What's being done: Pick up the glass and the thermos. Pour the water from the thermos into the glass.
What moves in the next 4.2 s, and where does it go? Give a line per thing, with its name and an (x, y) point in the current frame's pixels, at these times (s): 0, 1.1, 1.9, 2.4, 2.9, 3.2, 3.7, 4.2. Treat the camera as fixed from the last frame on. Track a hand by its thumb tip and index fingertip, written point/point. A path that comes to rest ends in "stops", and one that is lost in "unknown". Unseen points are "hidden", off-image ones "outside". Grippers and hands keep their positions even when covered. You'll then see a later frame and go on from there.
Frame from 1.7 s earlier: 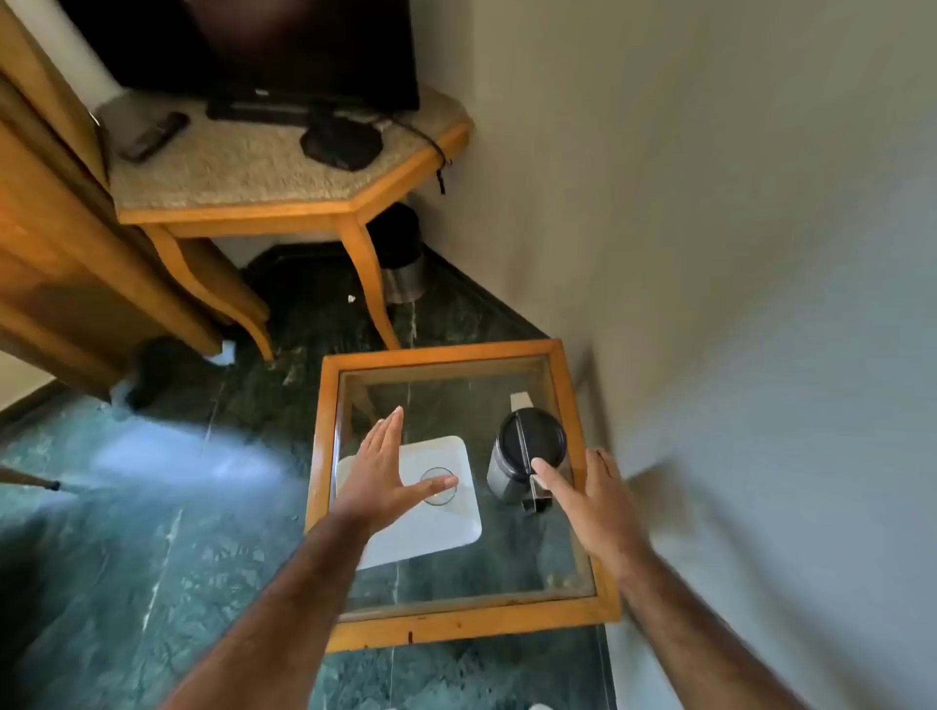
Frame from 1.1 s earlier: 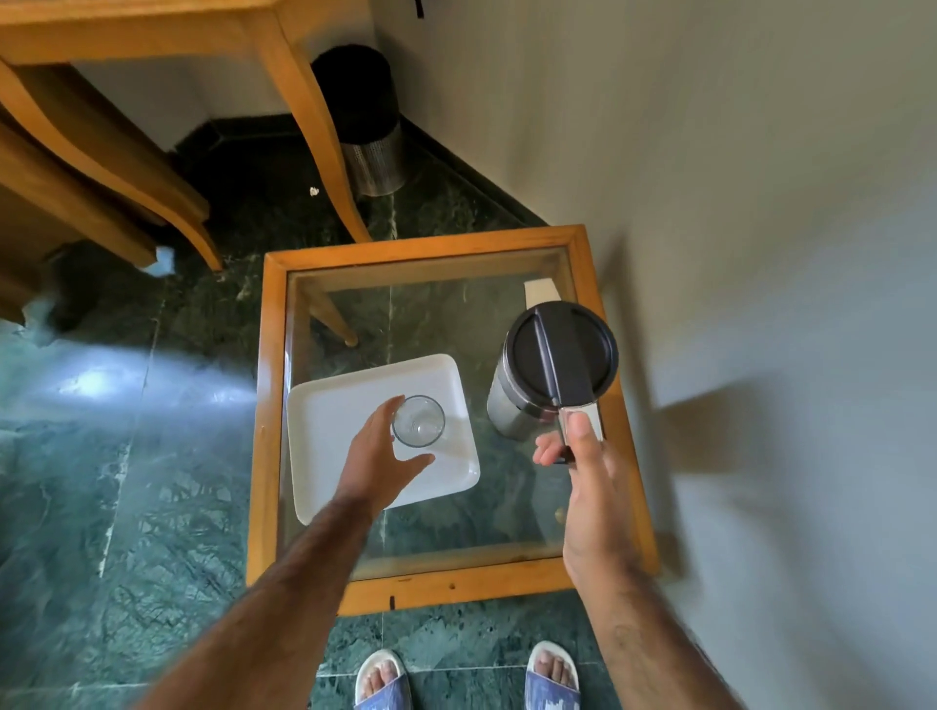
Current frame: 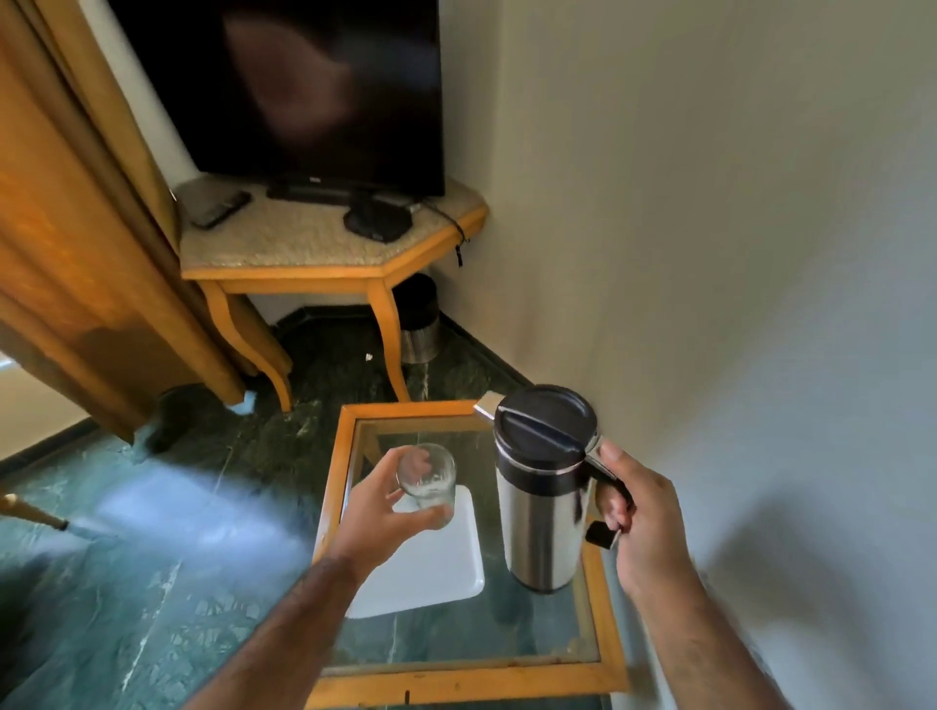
clear drinking glass: (427, 482) (305, 391) (270, 415) (282, 419) (275, 419) (250, 416) (238, 419) (248, 375)
left hand: (454, 512)/(430, 458) (393, 440)/(340, 254) (382, 450)/(307, 239) (398, 444)/(321, 250) (373, 451)/(314, 273) (362, 443)/(294, 276) (341, 435)/(262, 271) (342, 404)/(287, 254)

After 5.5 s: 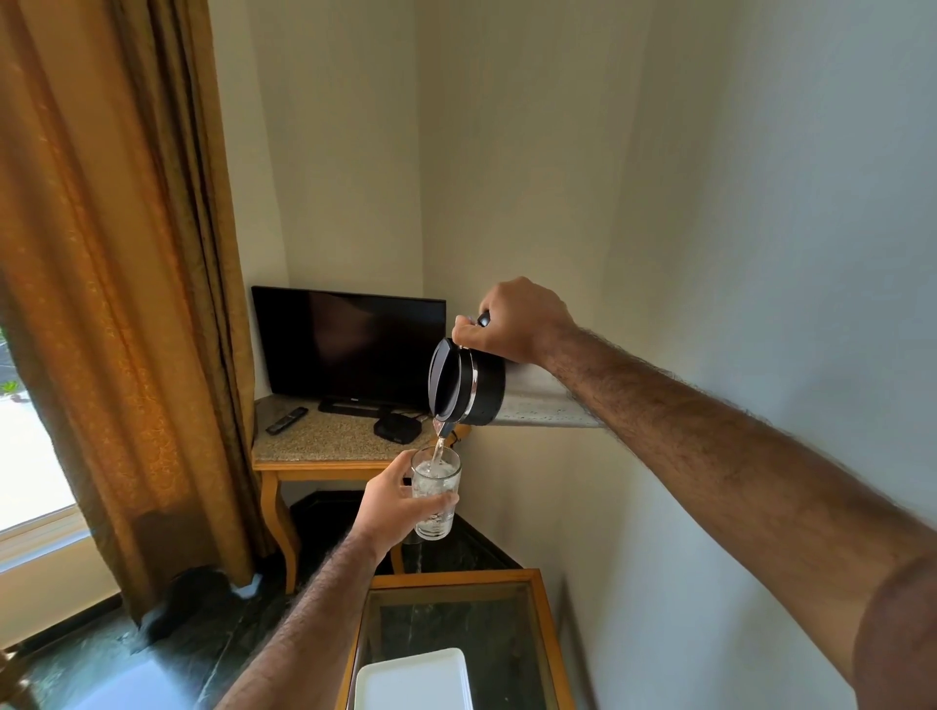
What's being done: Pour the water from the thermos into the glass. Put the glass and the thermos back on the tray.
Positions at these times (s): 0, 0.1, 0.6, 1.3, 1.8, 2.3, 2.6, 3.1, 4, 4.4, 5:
clear drinking glass: (435, 493) (435, 495) (436, 493) (436, 483) (436, 485) (440, 519) (436, 555) (438, 631) (444, 670) (443, 680) (447, 672)
steel thermos with black lid: (521, 392) (521, 393) (516, 394) (519, 421) (515, 467) (504, 512) (504, 544) (503, 595) (506, 623) (507, 628) (509, 633)
left hand: (456, 503)/(438, 463) (458, 505)/(439, 465) (456, 504)/(437, 462) (455, 493)/(436, 454) (454, 496)/(435, 463) (459, 536)/(436, 504) (456, 576)/(435, 545) (454, 655)/(435, 623) (452, 697)/(439, 662) (450, 707)/(438, 672) (467, 663)/(430, 633)
right hand: (459, 327)/(507, 334) (457, 328)/(507, 334) (454, 330)/(503, 336) (475, 351)/(519, 365) (526, 378)/(544, 410) (527, 469)/(546, 494) (529, 519)/(541, 541) (531, 588)/(527, 601) (532, 629)/(529, 634) (534, 639)/(529, 642) (558, 619)/(546, 621)

